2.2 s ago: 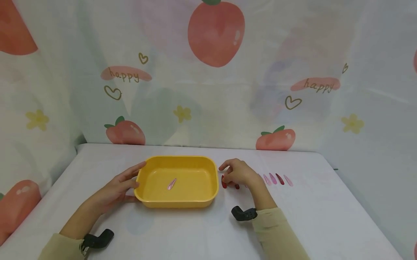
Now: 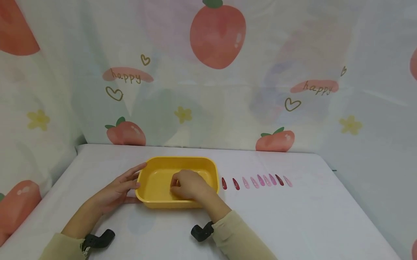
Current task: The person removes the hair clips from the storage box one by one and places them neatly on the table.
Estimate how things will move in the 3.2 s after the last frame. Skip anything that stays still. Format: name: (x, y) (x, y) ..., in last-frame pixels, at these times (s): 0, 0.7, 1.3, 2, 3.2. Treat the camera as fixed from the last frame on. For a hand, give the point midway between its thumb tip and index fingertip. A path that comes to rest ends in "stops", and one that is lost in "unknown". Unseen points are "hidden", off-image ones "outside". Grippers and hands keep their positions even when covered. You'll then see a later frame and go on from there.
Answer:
pink snap hair clip: hidden (182, 176) (205, 171) (250, 165) hidden
right hand: (181, 188) (186, 179) (210, 171) (252, 163) unknown

